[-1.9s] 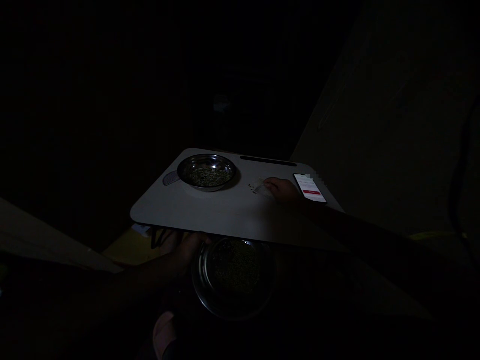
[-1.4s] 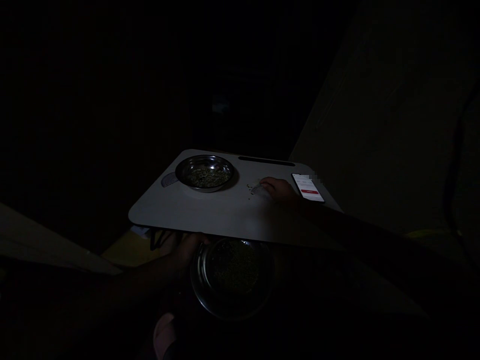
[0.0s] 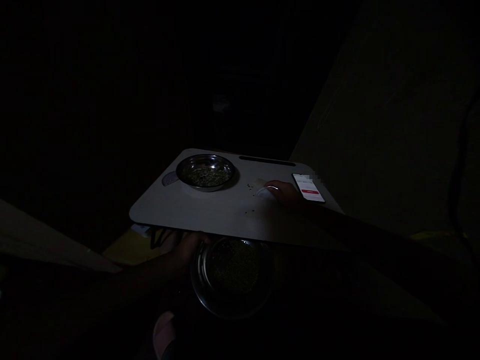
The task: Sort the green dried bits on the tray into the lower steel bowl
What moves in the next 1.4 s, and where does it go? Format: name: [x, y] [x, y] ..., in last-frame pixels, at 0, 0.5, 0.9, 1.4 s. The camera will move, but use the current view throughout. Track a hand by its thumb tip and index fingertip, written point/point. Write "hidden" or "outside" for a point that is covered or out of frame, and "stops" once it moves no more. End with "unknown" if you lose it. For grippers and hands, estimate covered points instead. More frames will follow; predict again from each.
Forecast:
small clear plastic scraper: [264, 193] [262, 196] [249, 208] [237, 225]
small scatter of green dried bits: [250, 202] [251, 205] [247, 214] hidden
right hand: [270, 187]/[264, 187] [267, 190]/[262, 190] [251, 199]/[245, 199] [241, 215]/[234, 214]

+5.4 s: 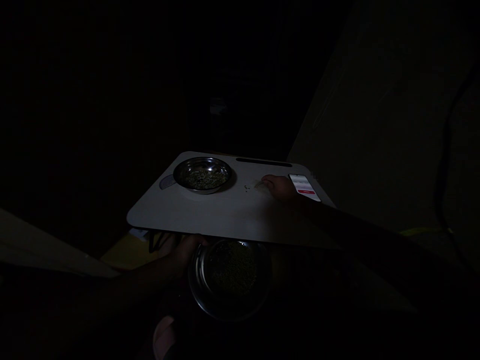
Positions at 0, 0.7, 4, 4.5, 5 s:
small clear plastic scraper: [262, 186] [256, 188] [230, 234] [261, 191] [261, 186]
right hand: [265, 181]/[262, 182] [261, 182]/[257, 182] [229, 227]/[221, 229] [267, 185]/[262, 186] [264, 179]/[261, 180]

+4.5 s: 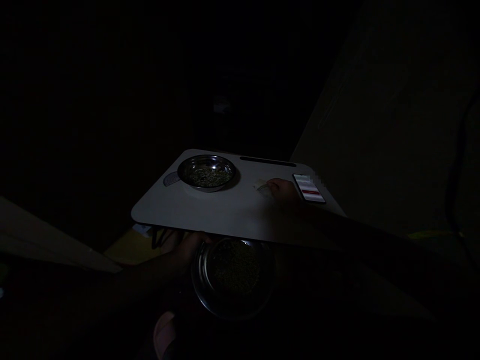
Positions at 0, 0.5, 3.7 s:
small clear plastic scraper: [265, 190] [264, 185] [219, 222]
right hand: [270, 184]/[266, 185] [268, 179]/[264, 179] [220, 214]/[214, 214]

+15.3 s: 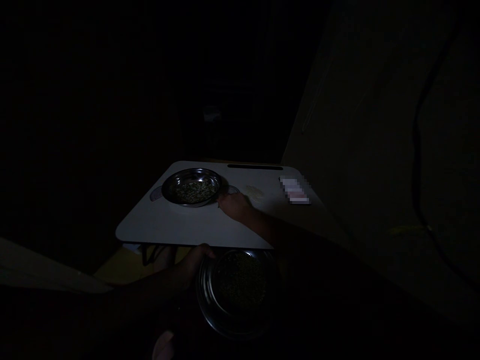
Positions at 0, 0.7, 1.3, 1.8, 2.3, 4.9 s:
handful of green dried bits: [221, 203] [221, 204] [223, 208] [224, 208] [224, 207] [231, 207]
right hand: [221, 203]/[223, 201] [221, 203]/[222, 200] [227, 199]/[221, 195] [231, 200]/[221, 195] [230, 202]/[221, 199] [231, 186]/[235, 188]

